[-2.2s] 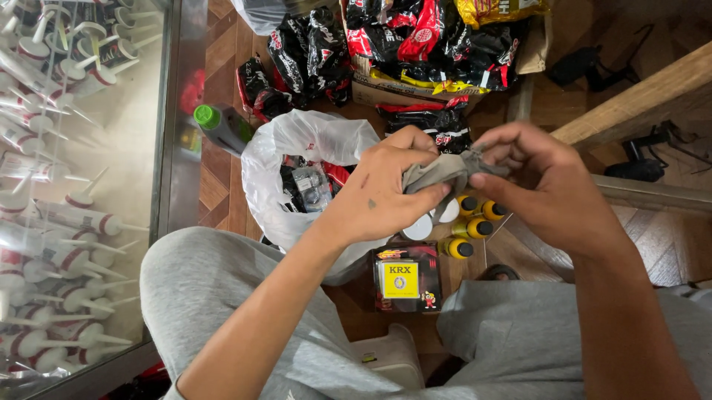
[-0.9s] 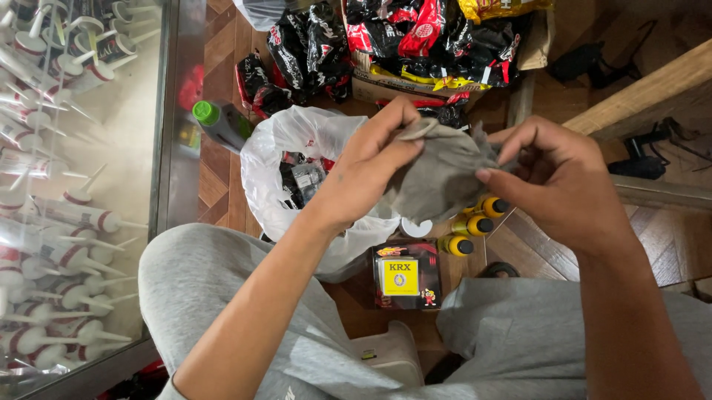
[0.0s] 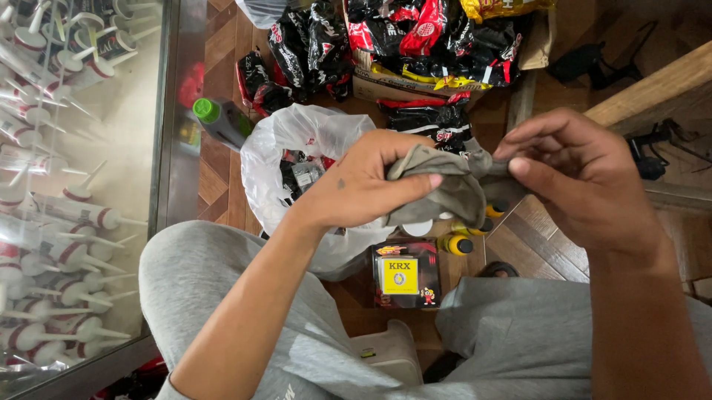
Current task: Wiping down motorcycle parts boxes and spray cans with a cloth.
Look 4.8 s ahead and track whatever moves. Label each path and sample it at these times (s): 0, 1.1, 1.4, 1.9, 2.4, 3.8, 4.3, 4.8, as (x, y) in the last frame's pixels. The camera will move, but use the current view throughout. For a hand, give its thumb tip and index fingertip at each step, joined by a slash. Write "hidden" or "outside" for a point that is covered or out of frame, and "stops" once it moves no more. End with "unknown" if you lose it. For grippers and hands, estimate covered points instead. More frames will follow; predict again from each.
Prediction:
grey cloth: (451, 187) (447, 181) (463, 191) (455, 191) (448, 208) hidden hidden (645, 84)
left hand: (438, 182)/(438, 184) (461, 203)/(455, 140) (458, 226)/(458, 172) (440, 217)/(457, 179) (446, 202)/(454, 200) (707, 87)/outside unknown
right hand: (518, 163)/(514, 139) (475, 202)/(462, 156) (476, 200)/(462, 152) (492, 212)/(475, 176) (481, 222)/(457, 195) (541, 120)/(504, 107) (530, 124)/(487, 112) (711, 87)/(680, 48)

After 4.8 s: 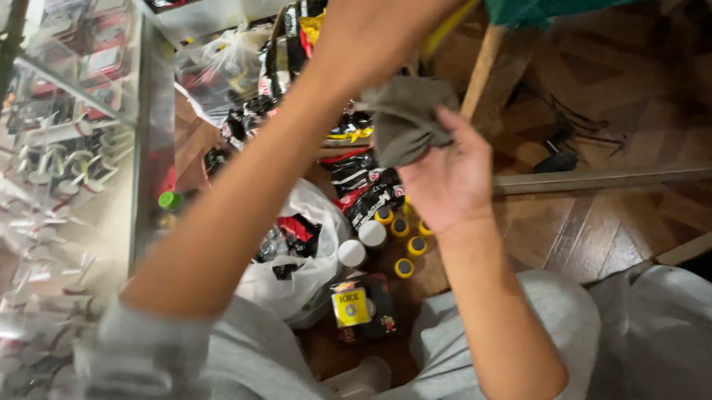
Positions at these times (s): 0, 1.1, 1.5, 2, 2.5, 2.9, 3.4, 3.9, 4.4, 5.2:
grey cloth: (409, 117) (293, 193) (312, 187) (314, 201) (312, 196) (320, 169) (324, 183) (338, 173) (353, 165) (340, 166)
yellow KRX box: hidden (286, 209) (301, 223) (328, 235) (321, 222) (316, 211) (275, 190) (299, 198) (315, 182) (295, 182)
right hand: (444, 109)/(419, 92) (287, 237)/(284, 206) (318, 233)/(314, 207) (319, 223)/(307, 198) (316, 236)/(305, 203) (325, 186)/(322, 182) (319, 203)/(319, 202) (334, 199)/(336, 206) (346, 176)/(342, 175) (332, 188)/(330, 186)

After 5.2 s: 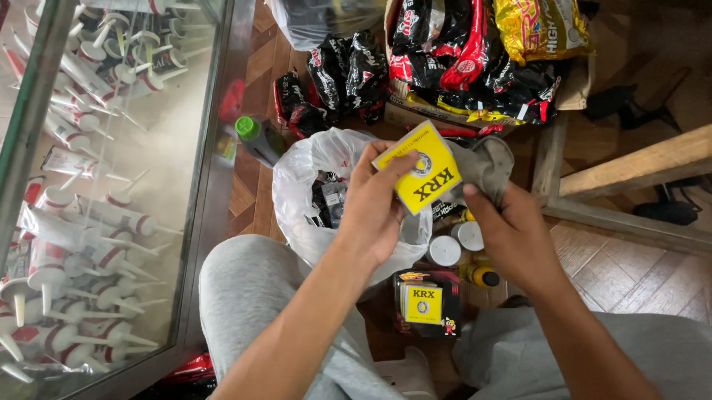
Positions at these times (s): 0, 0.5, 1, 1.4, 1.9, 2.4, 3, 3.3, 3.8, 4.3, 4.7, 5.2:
grey cloth: (485, 167) (485, 162) (478, 181) (507, 152) (486, 167) (479, 176) (433, 183) (418, 196) (433, 185) (408, 205) (434, 187) (408, 202)
yellow KRX box: (418, 168) (440, 192) (422, 170) (458, 191) (427, 170) (417, 181) (404, 217) (383, 206) (407, 220) (378, 215) (408, 224) (396, 235)
left hand: (412, 157)/(402, 153) (443, 180)/(432, 169) (411, 165)/(403, 164) (457, 191)/(454, 164) (416, 167)/(414, 143) (400, 162)/(401, 145) (389, 161)/(426, 161) (363, 148)/(399, 130) (394, 157)/(434, 152) (363, 149)/(405, 135) (397, 157)/(443, 161) (379, 159)/(431, 156)
right hand: (466, 192)/(456, 185) (472, 189)/(461, 187) (461, 191)/(453, 183) (488, 174)/(480, 175) (467, 188)/(455, 173) (467, 197)/(452, 193) (424, 228)/(416, 220) (415, 262)/(403, 236) (413, 252)/(413, 219) (409, 302)/(401, 270) (419, 242)/(415, 220) (409, 278)/(398, 230)

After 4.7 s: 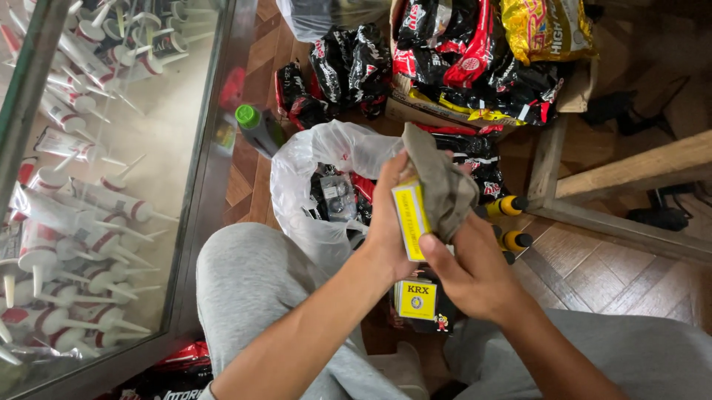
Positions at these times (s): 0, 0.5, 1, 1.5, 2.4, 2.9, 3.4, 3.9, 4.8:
grey cloth: (441, 183) (415, 197) (442, 187) (437, 179) (426, 188) (416, 187) (456, 204) (447, 225) (646, 176)
yellow KRX box: (412, 220) (399, 230) (417, 227) (417, 224) (399, 217) (381, 187) (434, 208) (398, 178) (420, 285)
left hand: (403, 151)/(450, 158) (385, 153)/(438, 152) (408, 164)/(445, 174) (407, 150)/(445, 170) (392, 152)/(445, 146) (358, 140)/(378, 114) (439, 194)/(430, 135) (392, 133)/(390, 136) (441, 260)/(441, 285)
right hand: (423, 239)/(419, 216) (413, 274)/(402, 226) (432, 222)/(428, 206) (435, 212)/(427, 199) (416, 243)/(408, 211) (416, 227)/(405, 219) (439, 218)/(418, 207) (443, 224)/(433, 213) (679, 169)/(667, 148)

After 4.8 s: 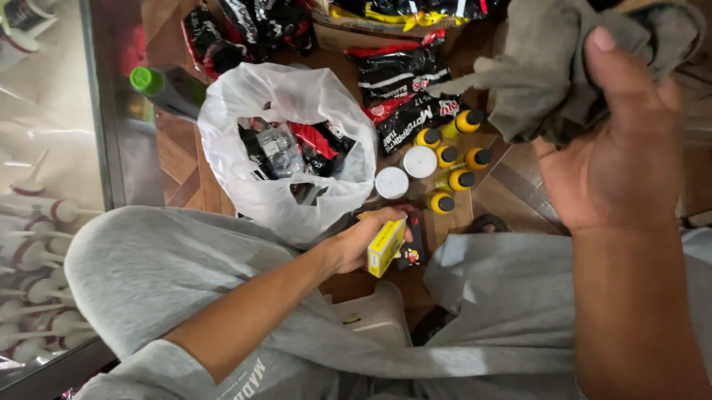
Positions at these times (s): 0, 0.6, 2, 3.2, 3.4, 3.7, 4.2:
grey cloth: (567, 69) (545, 84) (521, 98) (505, 107) (503, 108) (499, 106) (505, 115)
left hand: (403, 216)/(409, 241) (388, 242)/(383, 231) (376, 248)/(376, 219) (379, 254)/(395, 224) (382, 252)/(398, 224) (385, 258)/(408, 233) (385, 253)/(403, 232)
right hand: (602, 48)/(588, 25) (578, 61)/(565, 50) (563, 68)/(549, 56) (550, 81)/(540, 60) (549, 82)/(541, 55) (545, 84)/(537, 58) (550, 79)/(546, 63)

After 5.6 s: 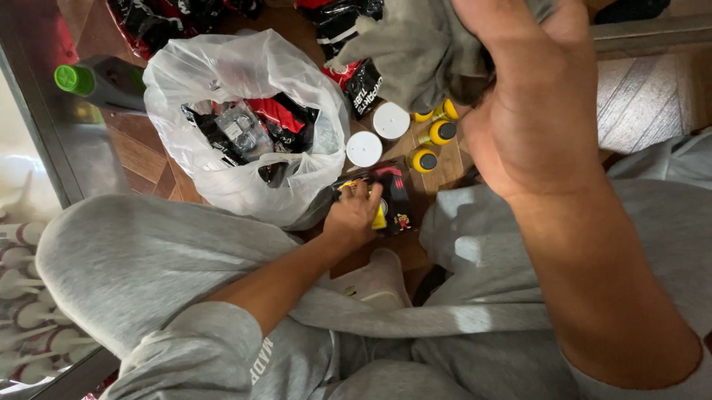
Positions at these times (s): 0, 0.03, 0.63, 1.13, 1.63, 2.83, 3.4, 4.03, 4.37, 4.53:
grey cloth: (423, 53) (423, 53) (420, 55) (411, 57) (416, 53) (419, 53) (444, 43) (446, 20) (444, 1) (388, 23)
yellow KRX box: (372, 211) (372, 211) (373, 208) (371, 208) (372, 207) (367, 214) (356, 222) stops
black spray can with grey cap: (364, 150) (364, 150) (364, 150) (364, 150) (364, 150) (364, 150) (364, 150) (350, 143) (248, 102) (179, 78)
left hand: (370, 232)/(376, 190) (370, 232)/(376, 190) (371, 233)/(376, 185) (371, 231)/(389, 199) (371, 221)/(387, 196) (394, 196)/(371, 189) (385, 173)/(358, 123) (354, 170)/(329, 121) (209, 88)/(225, 2) outside
right hand: outside outside (472, 4)/outside (468, 3)/outside outside (470, 1)/outside outside outside (464, 53)/(455, 11) (415, 71)/(406, 31)

